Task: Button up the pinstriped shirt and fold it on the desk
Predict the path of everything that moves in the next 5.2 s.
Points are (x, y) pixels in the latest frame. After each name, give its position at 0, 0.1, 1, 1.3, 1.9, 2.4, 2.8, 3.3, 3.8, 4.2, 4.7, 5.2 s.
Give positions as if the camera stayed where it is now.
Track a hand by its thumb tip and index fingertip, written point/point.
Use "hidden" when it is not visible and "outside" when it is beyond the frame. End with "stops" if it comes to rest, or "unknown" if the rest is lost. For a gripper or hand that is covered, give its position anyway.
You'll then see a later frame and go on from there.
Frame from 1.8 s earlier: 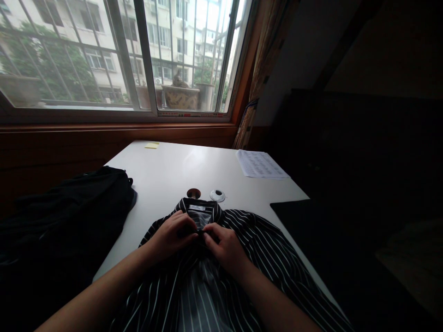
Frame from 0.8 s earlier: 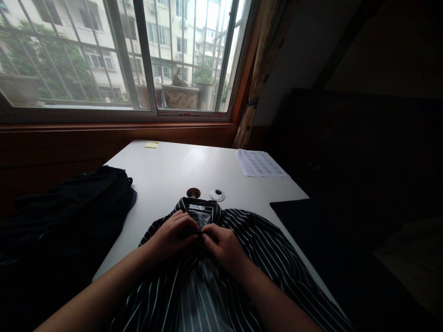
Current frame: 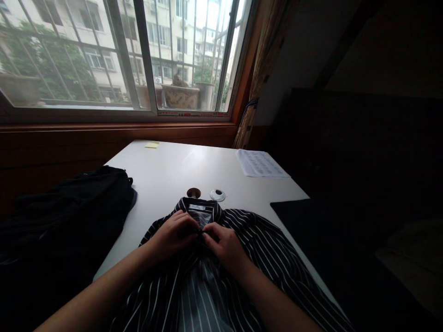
left hand: (197, 235)/(198, 231) (196, 234)/(198, 230) (186, 213)/(186, 210) (186, 213)/(186, 208) (183, 233)/(190, 236) (182, 244)/(190, 241) (187, 244)/(193, 246) (190, 241)/(191, 244) (193, 241)/(192, 241) (195, 241)/(193, 244) (194, 240)/(190, 246) (195, 240)/(195, 241)
right hand: (205, 236)/(202, 235) (205, 235)/(203, 233) (210, 227)/(206, 230) (205, 234)/(203, 236) (200, 247)/(197, 237) (206, 248)/(204, 242) (206, 238)/(203, 237) (207, 230)/(206, 235) (206, 230)/(204, 235) (202, 232)/(201, 237) (202, 233)/(199, 239) (207, 225)/(197, 233)

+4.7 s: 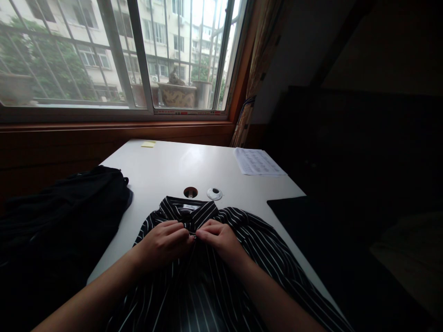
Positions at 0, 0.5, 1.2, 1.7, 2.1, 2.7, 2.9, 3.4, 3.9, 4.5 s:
left hand: (190, 239)/(185, 246) (190, 240)/(191, 240) (190, 239)/(194, 237) (189, 240)/(189, 240) (189, 240)/(189, 240) (190, 239)/(190, 240) (190, 241)/(190, 241) (190, 241)/(191, 242) (189, 242)/(191, 241) (188, 240)/(193, 237)
right hand: (197, 232)/(195, 238) (203, 224)/(193, 232) (198, 235)/(193, 232) (197, 238)/(193, 233) (196, 239)/(193, 233) (198, 236)/(195, 234) stops

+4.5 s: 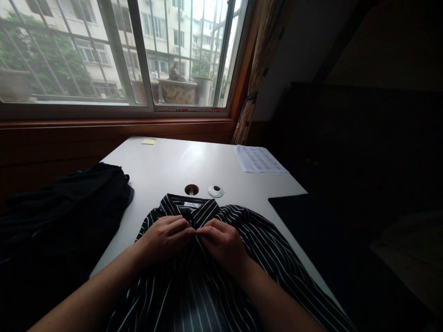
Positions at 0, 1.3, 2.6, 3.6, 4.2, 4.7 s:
left hand: (190, 237)/(195, 234) (189, 238)/(193, 237) (184, 224)/(187, 225) (183, 224)/(189, 230) (176, 224)/(191, 217) (180, 223)/(193, 218)
right hand: (201, 235)/(196, 234) (201, 234)/(197, 234) (194, 244)/(190, 238) (199, 241)/(191, 237) (200, 238)/(192, 231) (196, 243)/(192, 234)

